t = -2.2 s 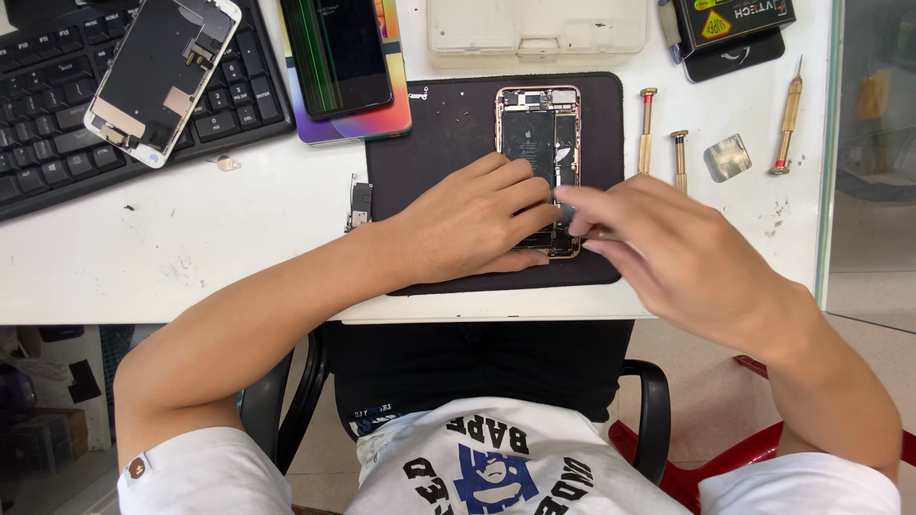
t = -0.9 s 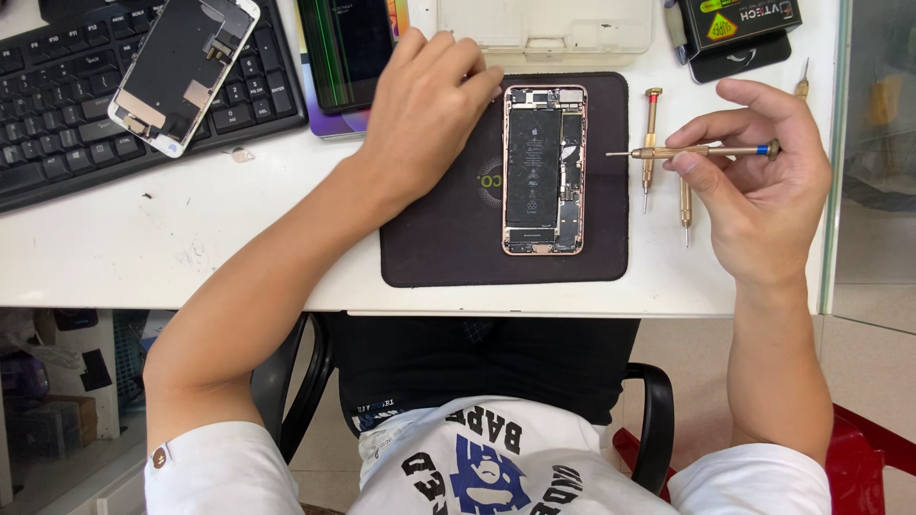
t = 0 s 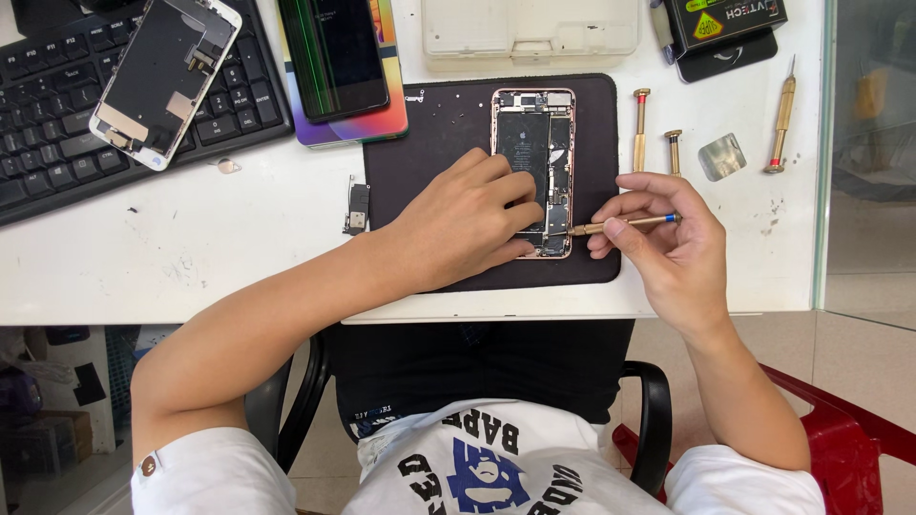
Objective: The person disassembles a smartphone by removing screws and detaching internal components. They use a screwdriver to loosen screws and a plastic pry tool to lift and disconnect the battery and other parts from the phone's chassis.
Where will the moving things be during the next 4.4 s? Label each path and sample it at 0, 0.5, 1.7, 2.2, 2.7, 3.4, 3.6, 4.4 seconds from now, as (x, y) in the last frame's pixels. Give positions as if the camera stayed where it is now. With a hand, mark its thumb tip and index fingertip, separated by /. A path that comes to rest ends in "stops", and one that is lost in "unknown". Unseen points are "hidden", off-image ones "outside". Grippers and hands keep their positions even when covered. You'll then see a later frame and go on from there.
gold screwdriver with blue band: (618, 225) (617, 225) (700, 193) (637, 174) (635, 168) (631, 158) stops
gold screwdriver with red band: (640, 139) (640, 139) (640, 139) (640, 139) (641, 109) (625, 113) stops
left hand: (526, 258)/(531, 217) (522, 257)/(529, 217) (389, 184)/(389, 171) (434, 220)/(433, 190) (498, 257)/(490, 212) (495, 265)/(490, 217) stops
right hand: (611, 222)/(620, 181) (610, 222)/(617, 190) (686, 190)/(704, 162) (626, 207)/(622, 182) (653, 174)/(645, 157) (515, 239)/(512, 224) stops

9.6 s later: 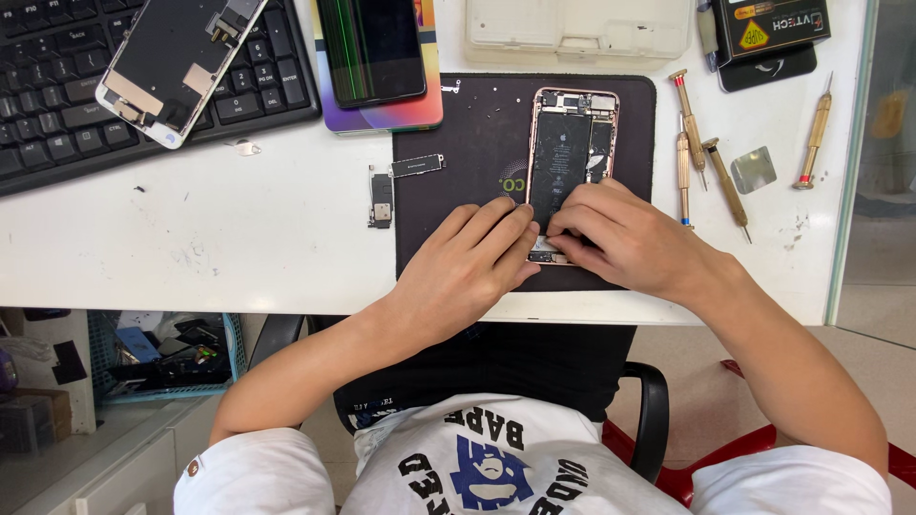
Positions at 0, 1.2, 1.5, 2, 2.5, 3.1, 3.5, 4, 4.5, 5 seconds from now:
left hand: (532, 273)/(529, 226) (531, 269)/(528, 225) (530, 270)/(528, 225) (532, 270)/(528, 231) (533, 272)/(533, 234) (533, 272)/(525, 241) (533, 273)/(531, 237) (532, 272)/(526, 239) (532, 272)/(520, 243) (534, 271)/(518, 245)

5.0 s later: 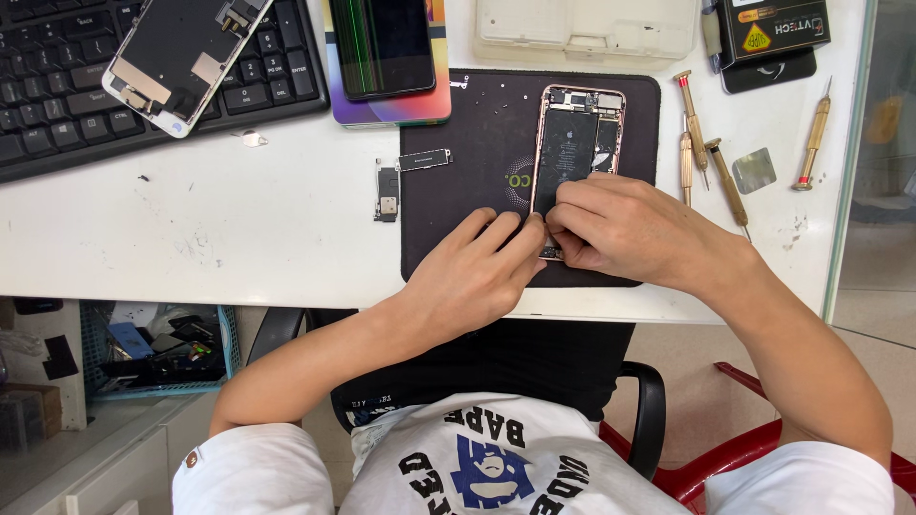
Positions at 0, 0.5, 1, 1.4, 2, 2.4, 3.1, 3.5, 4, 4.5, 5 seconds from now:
left hand: (539, 266)/(523, 240) (537, 267)/(526, 238) (536, 266)/(530, 234) (537, 266)/(526, 237) (538, 266)/(529, 236) stops

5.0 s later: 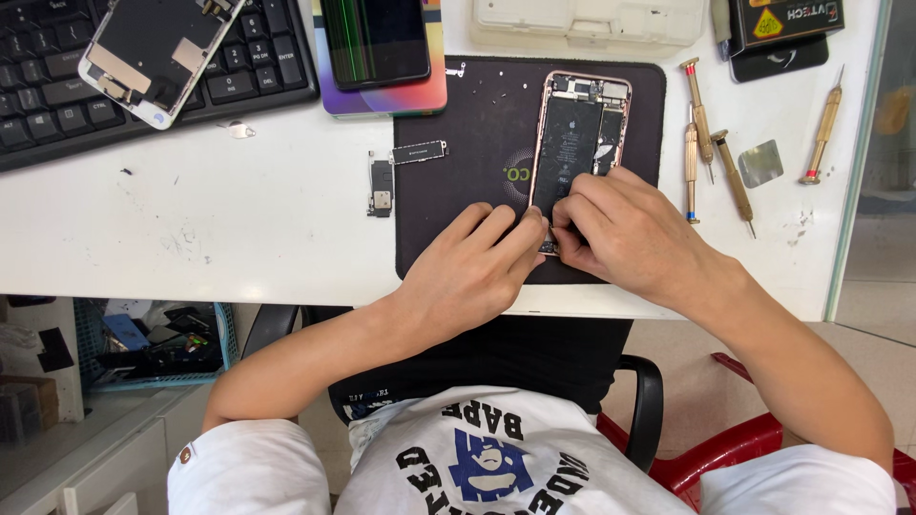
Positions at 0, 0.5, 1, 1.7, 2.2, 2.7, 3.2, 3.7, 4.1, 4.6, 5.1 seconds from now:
left hand: (537, 260)/(528, 227) (538, 260)/(534, 222) (537, 260)/(538, 218) (534, 253)/(554, 196) (534, 255)/(553, 188) stops

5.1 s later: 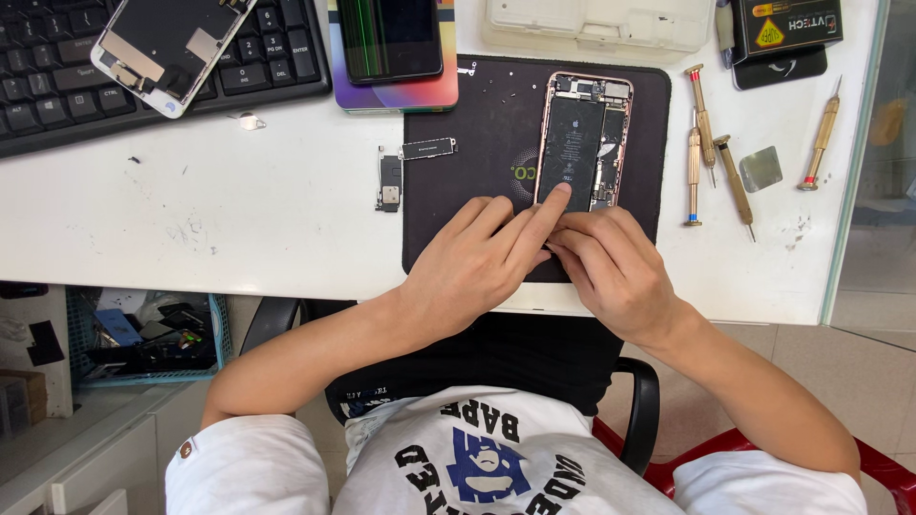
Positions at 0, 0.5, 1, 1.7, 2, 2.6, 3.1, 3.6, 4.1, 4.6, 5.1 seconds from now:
left hand: (541, 254)/(558, 186) (558, 255)/(563, 218) (560, 233)/(558, 221) (559, 237)/(562, 230) (567, 236)/(567, 223) (559, 259)/(556, 188) (557, 258)/(557, 187) (558, 259)/(558, 188) (559, 260)/(559, 191) (560, 240)/(565, 225) (534, 245)/(558, 222)
right hand: (556, 246)/(560, 231) (563, 237)/(568, 224) (562, 249)/(569, 212) (562, 259)/(569, 217) (562, 237)/(571, 215) (566, 243)/(569, 232) (572, 244)/(575, 237) (575, 245)/(578, 239) (576, 243)/(579, 236) (582, 235)/(585, 226) (573, 238)/(581, 228)

